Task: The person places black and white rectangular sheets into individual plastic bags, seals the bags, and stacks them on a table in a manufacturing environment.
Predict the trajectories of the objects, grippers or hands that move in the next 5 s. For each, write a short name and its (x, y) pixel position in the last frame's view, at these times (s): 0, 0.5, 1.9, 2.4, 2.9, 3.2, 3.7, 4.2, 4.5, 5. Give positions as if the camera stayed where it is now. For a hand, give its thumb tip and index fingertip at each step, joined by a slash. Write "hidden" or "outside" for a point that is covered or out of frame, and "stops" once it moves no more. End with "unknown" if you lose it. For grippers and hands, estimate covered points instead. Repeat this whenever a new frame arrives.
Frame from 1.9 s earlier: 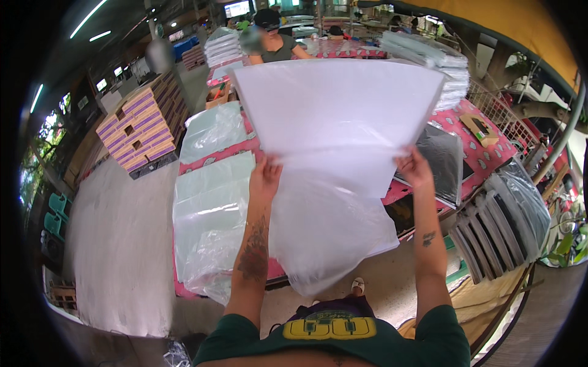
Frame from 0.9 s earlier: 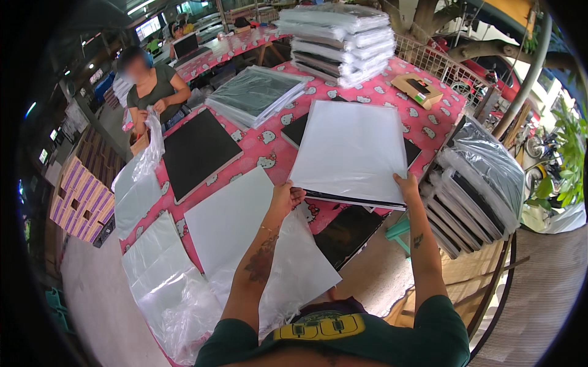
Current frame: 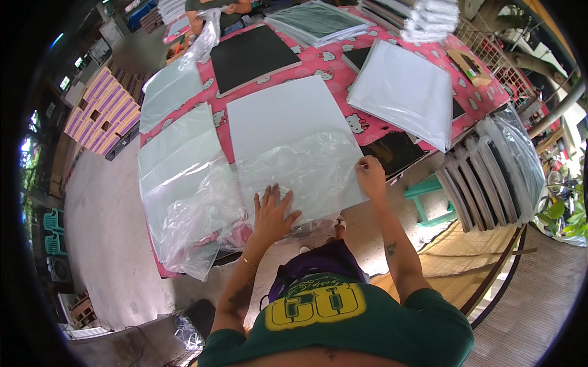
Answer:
black and white sheet: (294, 147) (294, 147) (294, 147) (294, 147) (294, 147) (294, 147) (299, 170) (276, 68) (294, 76) (376, 62)
clear plastic bag: (299, 179) (297, 206) (305, 216) (344, 243) (310, 234) (301, 239) (318, 228) (270, 30) (294, 73) (378, 59)
left hand: (294, 209)/(286, 190) (288, 200)/(287, 199) (233, 252)/(251, 245) (267, 288)/(273, 281) (243, 278)/(250, 266) (232, 254)/(235, 240) (248, 250)/(242, 236) (158, 112)/(162, 100) (221, 173)/(225, 171) (311, 99)/(312, 100)
right hand: (354, 166)/(359, 159) (352, 209)/(345, 197) (408, 174)/(401, 180) (402, 212)/(386, 194) (401, 204)/(392, 199) (381, 221)/(373, 214) (389, 206)/(385, 189) (406, 58)/(396, 53) (368, 143)/(364, 139) (424, 108)/(421, 107)

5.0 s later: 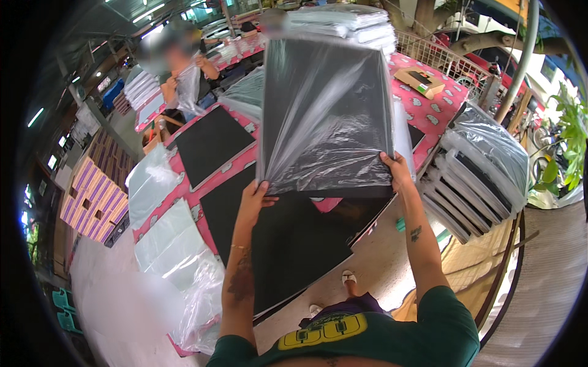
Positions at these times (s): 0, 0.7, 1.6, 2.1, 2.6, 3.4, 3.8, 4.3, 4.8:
black and white sheet: (326, 121) (350, 135) (356, 141) stops
clear plastic bag: (326, 119) (350, 136) (356, 141) stops
clear plastic bag: (198, 307) (198, 307) (236, 278) (245, 271) (285, 212) (270, 279) (272, 274) (264, 279) (308, 314)
clear plastic bag: hidden hidden hidden hidden (135, 320) (187, 258) stops
left hand: (268, 184)/(271, 183) (270, 212)/(266, 207) (194, 291)/(191, 286) (248, 286)/(247, 282) (100, 360)/(103, 356) (211, 309)/(236, 306) (191, 288)/(198, 273) (220, 314)/(229, 300) (252, 330)/(247, 321)
right hand: (380, 155)/(379, 154) (357, 187)/(353, 170) (244, 264)/(244, 254) (266, 266)/(259, 263) (384, 163)/(373, 160) (337, 293)/(295, 261) (334, 206)/(323, 213) (343, 253)/(332, 250) (366, 274)/(356, 267)

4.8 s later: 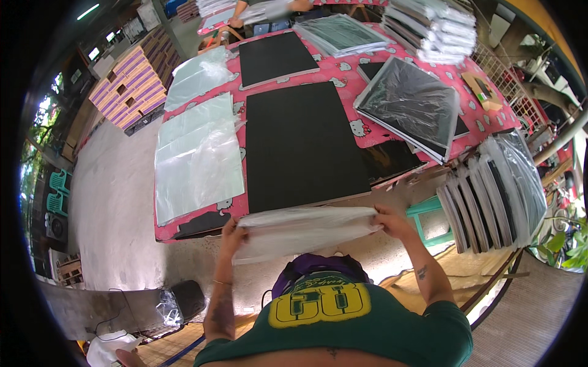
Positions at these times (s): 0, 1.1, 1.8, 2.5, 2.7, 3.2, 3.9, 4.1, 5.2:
black and white sheet: (301, 145) (294, 66) (367, 56) (414, 96) (409, 99) (410, 104) stops
clear plastic bag: (306, 231) (288, 39) (368, 52) (415, 95) (409, 98) (410, 104) stops
clear plastic bag: (216, 142) (216, 142) (216, 142) (216, 142) (216, 142) (234, 158) (271, 171) (275, 175) (278, 187)
left hand: (243, 227)/(242, 217) (206, 90)/(210, 85) (295, 95)/(297, 101) (354, 108)/(352, 105) (291, 125)/(287, 114) (224, 165)/(224, 164) (281, 192)/(271, 195) (273, 164)/(274, 166) (230, 187)/(207, 153)
right hand: (375, 217)/(368, 207) (391, 68)/(384, 63) (409, 115)/(406, 117) (409, 138)/(418, 127) (402, 139)/(408, 129) (242, 180)/(244, 167) (307, 158)/(302, 155) (299, 160)/(294, 158) (322, 188)/(310, 179)

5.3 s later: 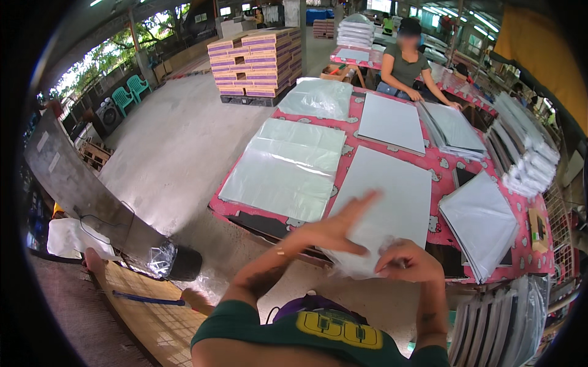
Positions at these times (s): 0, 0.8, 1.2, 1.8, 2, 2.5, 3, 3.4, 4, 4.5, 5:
black and white sheet: (384, 204) (384, 204) (384, 204) (384, 204) (384, 204) (388, 228) (419, 150) (415, 149) (503, 205) (508, 206) (473, 205)
clear plastic bag: (367, 243) (379, 230) (354, 248) (367, 265) (363, 269) (371, 270) (431, 119) (417, 149) (507, 204) (512, 204) (473, 205)
left hand: (354, 232)/(364, 188) (298, 175)/(312, 171) (327, 198)/(331, 206) (304, 218)/(316, 223) (301, 227)/(308, 224) (307, 245)/(312, 232) (340, 110)/(348, 104) (352, 168)/(353, 161) (444, 193)/(447, 196) (392, 199)/(393, 194) (284, 187)/(282, 188)
right hand: (392, 264)/(387, 256) (466, 274)/(449, 264) (422, 284)/(413, 280) (425, 288)/(412, 287) (416, 294)/(411, 284) (422, 290)/(430, 275) (502, 181)/(500, 171) (442, 228)/(441, 229) (502, 255)/(500, 257) (485, 272)/(494, 275) (394, 303)/(390, 306)

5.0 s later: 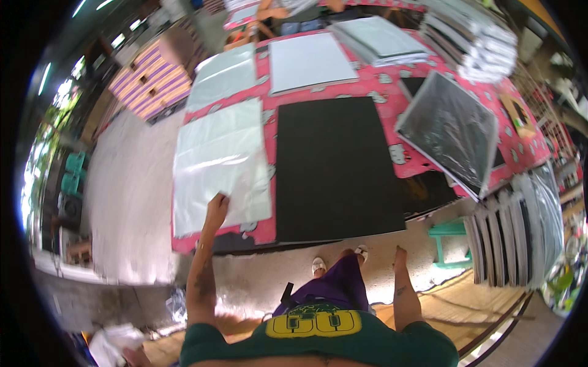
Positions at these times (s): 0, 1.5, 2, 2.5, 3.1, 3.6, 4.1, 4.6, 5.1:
clear plastic bag: (223, 168) (270, 304) (357, 213) (202, 312) (245, 318) (366, 228) (222, 366) (251, 365) (329, 365)
clear plastic bag: hidden (342, 242) (225, 178) stops
clear plastic bag: hidden hidden hidden (219, 193) (321, 229) (87, 203) (231, 161) stops
left hand: (221, 194)/(221, 195) (297, 211)/(307, 199) (212, 191)/(209, 180) (170, 185)/(168, 180) (302, 210)/(300, 208) (139, 176)/(134, 173) (271, 188)/(278, 189) (284, 225)/(288, 218) (289, 228)/(282, 223)
right hand: (397, 244)/(394, 249) (420, 214)/(397, 198) (464, 202)/(453, 192) (465, 200)/(453, 190) (354, 210)/(343, 208) (467, 209)/(462, 196) (367, 226)/(368, 220) (382, 253)/(371, 233) (417, 241)/(424, 240)

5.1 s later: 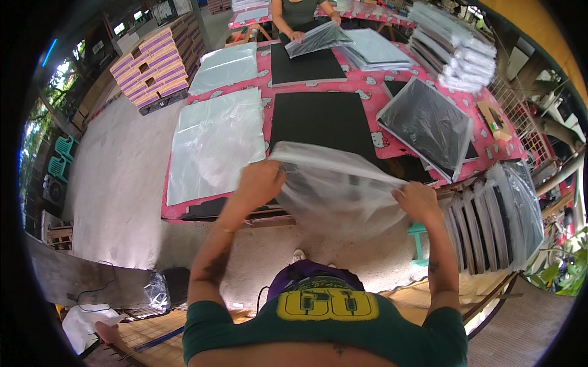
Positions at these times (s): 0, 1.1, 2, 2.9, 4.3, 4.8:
black and white sheet: (322, 142) (322, 142) (318, 75) (392, 76) (416, 119) (416, 119)
clear plastic bag: (335, 188) (329, 224) (309, 23) (399, 66) (416, 119) (416, 119)
clear plastic bag: (230, 136) (230, 136) (230, 136) (230, 136) (265, 155) (296, 164)
left hand: (282, 179)/(275, 176) (244, 214)/(253, 208) (201, 76)/(208, 64) (329, 105)/(327, 110) (265, 134)/(254, 118) (280, 143)/(278, 134)
right hand: (393, 197)/(400, 199) (398, 232)/(389, 228) (448, 92)/(443, 75) (425, 135)/(422, 135) (272, 151)/(276, 137) (327, 167)/(333, 161)

